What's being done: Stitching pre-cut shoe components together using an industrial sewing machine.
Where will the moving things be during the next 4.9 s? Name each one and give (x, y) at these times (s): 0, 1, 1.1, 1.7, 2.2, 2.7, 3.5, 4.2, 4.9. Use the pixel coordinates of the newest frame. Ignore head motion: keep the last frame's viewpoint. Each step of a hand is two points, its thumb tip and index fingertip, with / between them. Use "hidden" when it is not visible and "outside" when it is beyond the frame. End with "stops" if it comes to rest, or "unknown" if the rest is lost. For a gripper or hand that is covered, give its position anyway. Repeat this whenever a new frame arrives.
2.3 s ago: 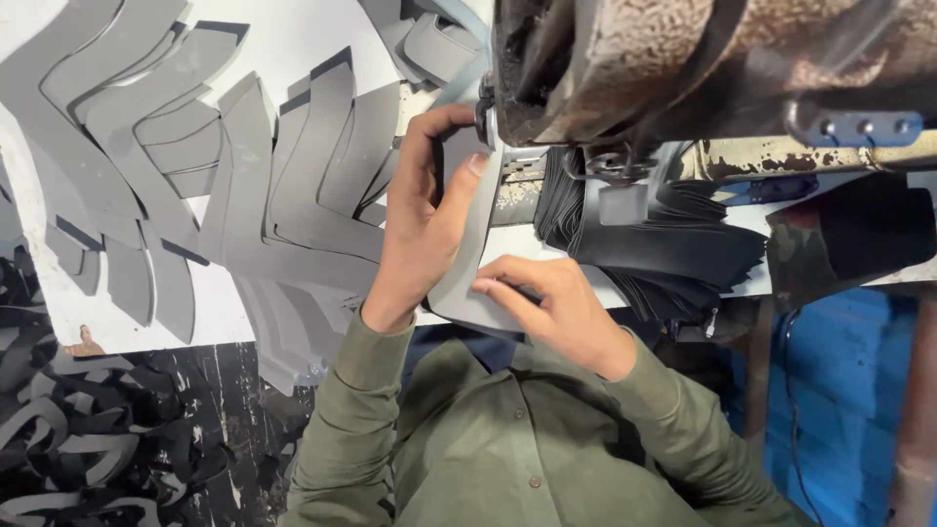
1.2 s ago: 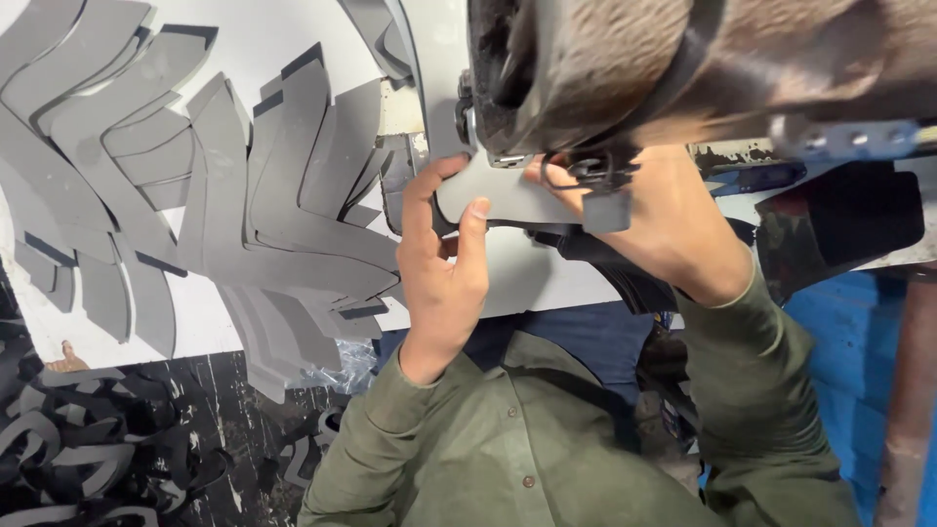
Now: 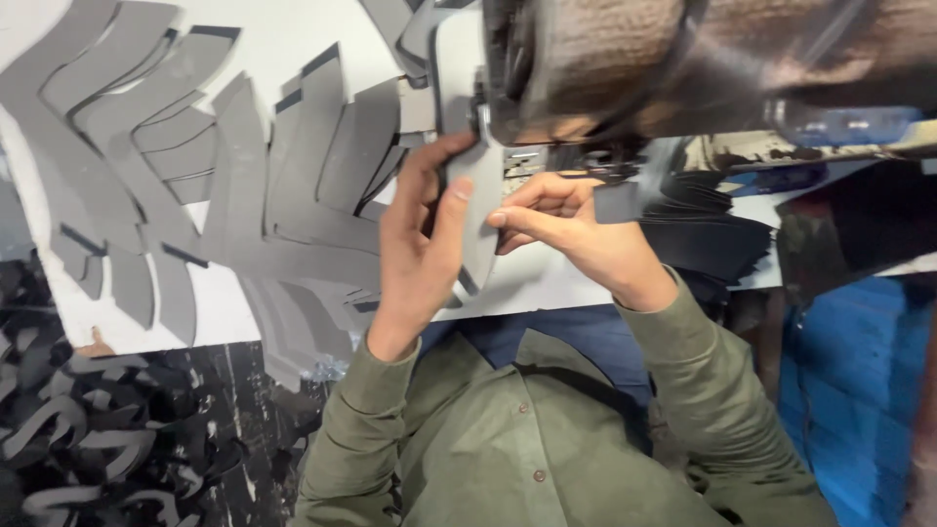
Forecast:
gray curved shoe piece with black backing: (460, 110) (445, 44) (464, 65) (464, 65) (464, 65) (464, 65) (464, 65) (464, 65) hidden
gray curved shoe piece: (231, 212) (231, 212) (231, 212) (231, 212) (261, 211) (432, 296) (462, 300) (455, 297) (477, 234)
black curved leather piece: hidden hidden (660, 222) (659, 213) (544, 269) (416, 353) (439, 234) (436, 219) (454, 283)
left hand: (462, 185)/(461, 143) (467, 105)/(457, 67) (433, 98)/(445, 95) (332, 154)/(303, 114) (282, 236)/(266, 230) (424, 289)/(436, 280) (474, 215)/(475, 188) (483, 203)/(476, 145) (496, 268)/(475, 222)
right hand: (510, 213)/(497, 217) (540, 186)/(524, 179) (592, 203)/(591, 179) (689, 231)/(688, 229) (537, 294)/(540, 288) (472, 328)/(466, 320) (464, 338)/(462, 338) (485, 313)/(475, 310) (516, 240)/(515, 232)

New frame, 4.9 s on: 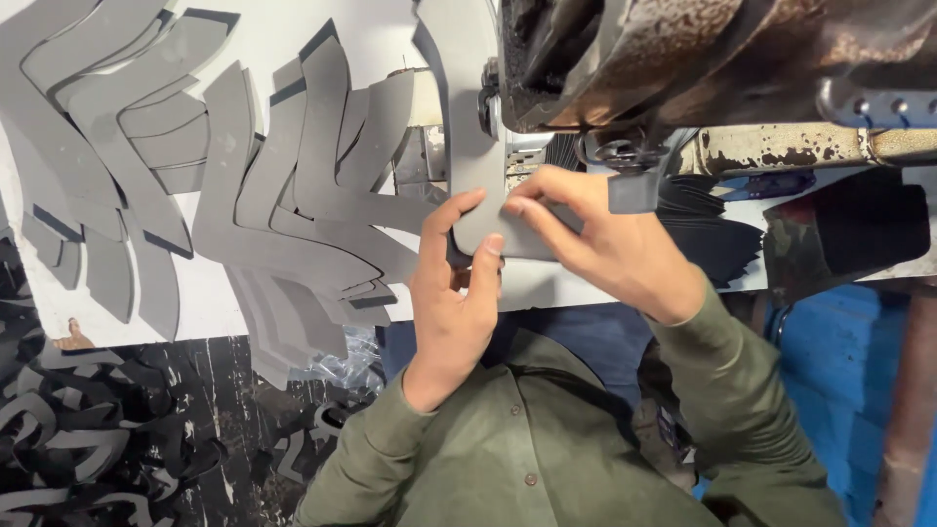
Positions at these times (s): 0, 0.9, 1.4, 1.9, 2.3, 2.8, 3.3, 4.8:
gray curved shoe piece: (480, 205) (496, 109) (496, 103) (474, 115) (481, 93) (495, 35) (454, 88) (454, 88)
black curved leather piece: (457, 252) (455, 141) (454, 76) (445, 71) (446, 71) hidden hidden hidden
gray curved shoe piece: (220, 212) (220, 212) (220, 212) (220, 212) (220, 212) (220, 212) (220, 212) (478, 298)
black curved leather piece: hidden hidden hidden hidden hidden hidden (620, 220) (446, 365)
left hand: (498, 240)/(478, 194) (489, 151)/(480, 100) (472, 164)/(469, 124) (465, 198)/(464, 141) (474, 187)/(475, 139) (487, 111)/(489, 74) (359, 138)/(294, 113) (490, 223)/(499, 173)
right hand: (520, 210)/(519, 204) (515, 211)/(504, 213) (521, 184)/(502, 191) (506, 212)/(491, 207) (514, 196)/(492, 190) (530, 166)/(509, 164) (620, 231)/(658, 210) (486, 343)/(494, 342)

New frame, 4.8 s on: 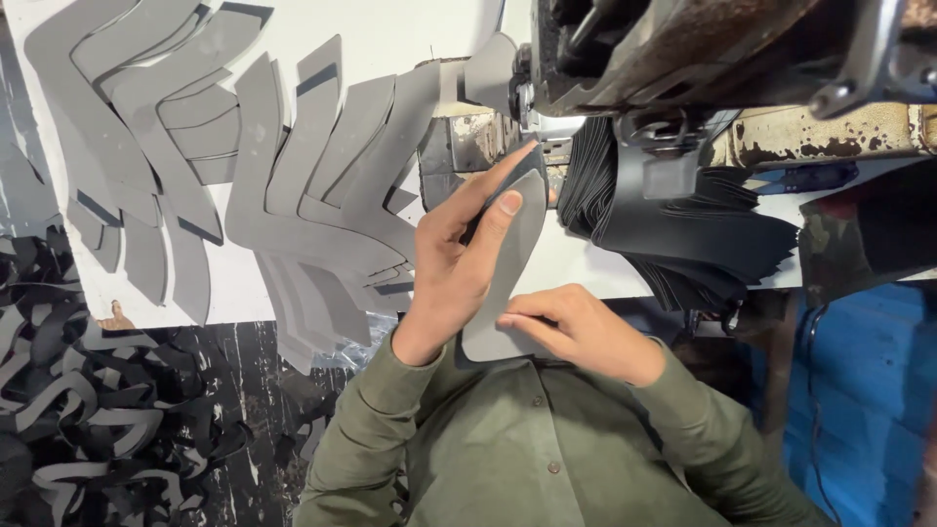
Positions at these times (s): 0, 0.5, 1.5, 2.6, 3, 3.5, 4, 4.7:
gray curved shoe piece: (502, 278) (484, 259) (512, 233) (545, 142) (528, 120) (513, 84) (499, 57) (481, 77)
black curved leather piece: (468, 344) (463, 194) (478, 153) (537, 181) (495, 149) (482, 53) (457, 42) hidden
left hand: (517, 200)/(526, 151) (503, 172)/(506, 136) (526, 140)/(513, 96) (512, 134)/(502, 94) (522, 141)/(509, 92) (506, 152)/(501, 107) (509, 115)/(510, 93) (246, 210)/(196, 196)
right hand: (508, 326)/(516, 325) (479, 310)/(477, 308) (539, 247)/(531, 239) (604, 190)/(601, 140) (546, 204)/(542, 200) (546, 179)/(528, 183) (552, 157)/(537, 157) (689, 192)/(710, 203)

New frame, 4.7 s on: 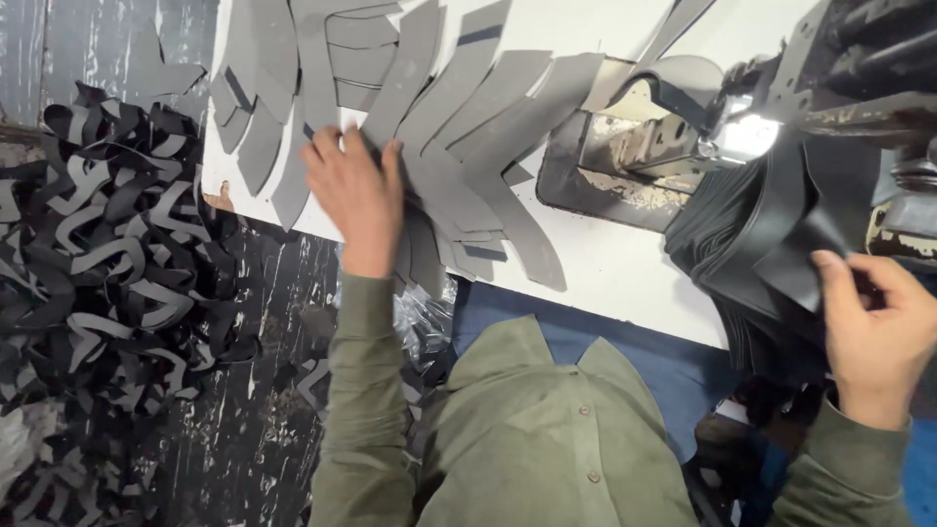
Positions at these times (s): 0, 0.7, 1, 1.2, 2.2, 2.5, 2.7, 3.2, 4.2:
gray curved shoe piece: (384, 132) (582, 220) (610, 290) (614, 290) (604, 257) (605, 248) (606, 252) (631, 236) (698, 168)
black curved leather piece: (805, 234) (547, 264) (577, 287) (567, 317) (598, 186) (611, 157) (619, 162) (627, 154) (684, 194)
left hand: (389, 138)/(356, 110) (559, 234)/(569, 213) (614, 192)/(659, 182) (653, 212)/(680, 181) (650, 179)/(667, 159) (664, 141)/(671, 125) (679, 174)/(693, 116) (680, 164)/(688, 114) (678, 137)/(677, 105)
right hand: (811, 256)/(827, 273) (599, 252)/(593, 236) (619, 340)/(614, 330) (610, 343)/(596, 337) (564, 304)/(561, 305) (579, 291)/(570, 291) (598, 285)/(590, 282) (646, 264)/(634, 257) (757, 191)/(757, 175)

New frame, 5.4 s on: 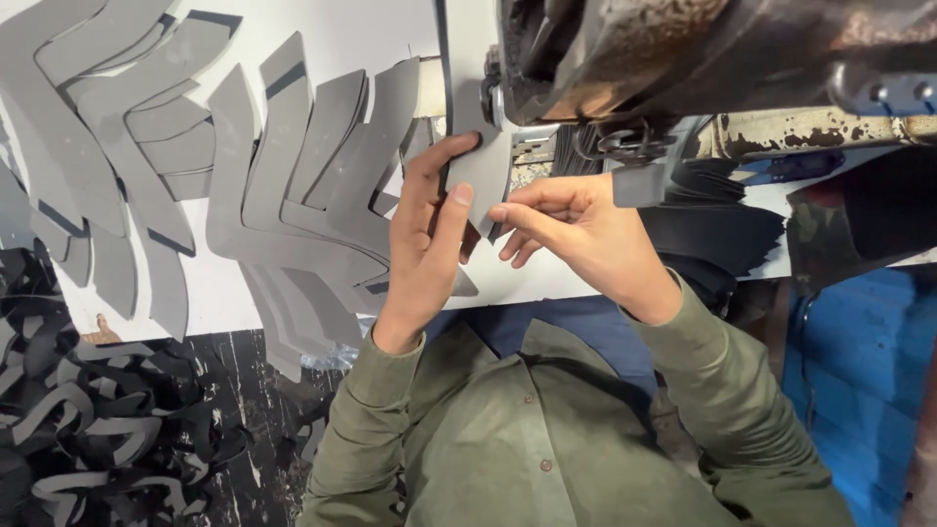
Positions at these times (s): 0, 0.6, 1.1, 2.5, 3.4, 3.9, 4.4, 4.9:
gray curved shoe piece: (471, 110) (404, 55) (447, 75) (447, 75) (447, 75) hidden hidden hidden
gray curved shoe piece: (225, 212) (225, 212) (233, 209) (482, 286) (462, 260) (474, 256) (484, 202) (501, 156)
black curved leather piece: hidden hidden (653, 202) (454, 349) (434, 153) (446, 290) (459, 245) (456, 168)
left hand: (458, 187)/(462, 144) (452, 105)/(438, 75) (245, 226)/(202, 229) (464, 210)/(489, 195) (472, 136)/(468, 121) (485, 136)/(474, 107) (498, 229)/(475, 177) (484, 160)/(467, 120)
right hand: (507, 216)/(491, 221) (545, 173)/(526, 161) (679, 193)/(695, 198) (503, 335)/(501, 325) (469, 299)/(467, 295) (505, 269)/(498, 262) (520, 208)/(517, 201) (566, 155)/(563, 137)

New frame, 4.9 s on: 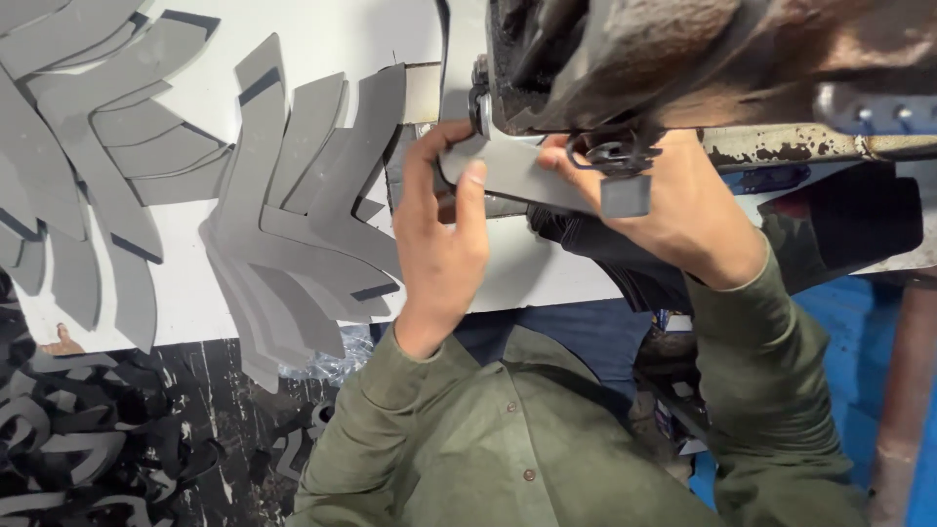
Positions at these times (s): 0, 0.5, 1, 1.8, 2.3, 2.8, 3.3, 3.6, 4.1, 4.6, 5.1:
gray curved shoe piece: (490, 164) (467, 138) (460, 113) (449, 68) (437, 87) stops
black curved leather piece: (447, 176) (444, 122) (432, 84) hidden hidden hidden hidden hidden hidden hidden hidden
stack of gray curved shoe pieces: (70, 132) (70, 132) (70, 132) (70, 132) (105, 193) (131, 239) (117, 221) (114, 226) (117, 203) (109, 223) (108, 198)
left hand: (475, 168)/(458, 128) (475, 159)/(465, 113) (464, 196)/(461, 148) (472, 118)/(456, 82) unknown
right hand: (556, 165)/(553, 147) (505, 216)/(493, 217) (505, 202)/(491, 205) (514, 218)/(501, 220) (500, 285)/(509, 294) (498, 280)/(507, 289) (495, 287)/(503, 296) (492, 285)/(502, 294) (493, 286)/(506, 301) (487, 283)/(501, 297) (485, 283)/(497, 295)

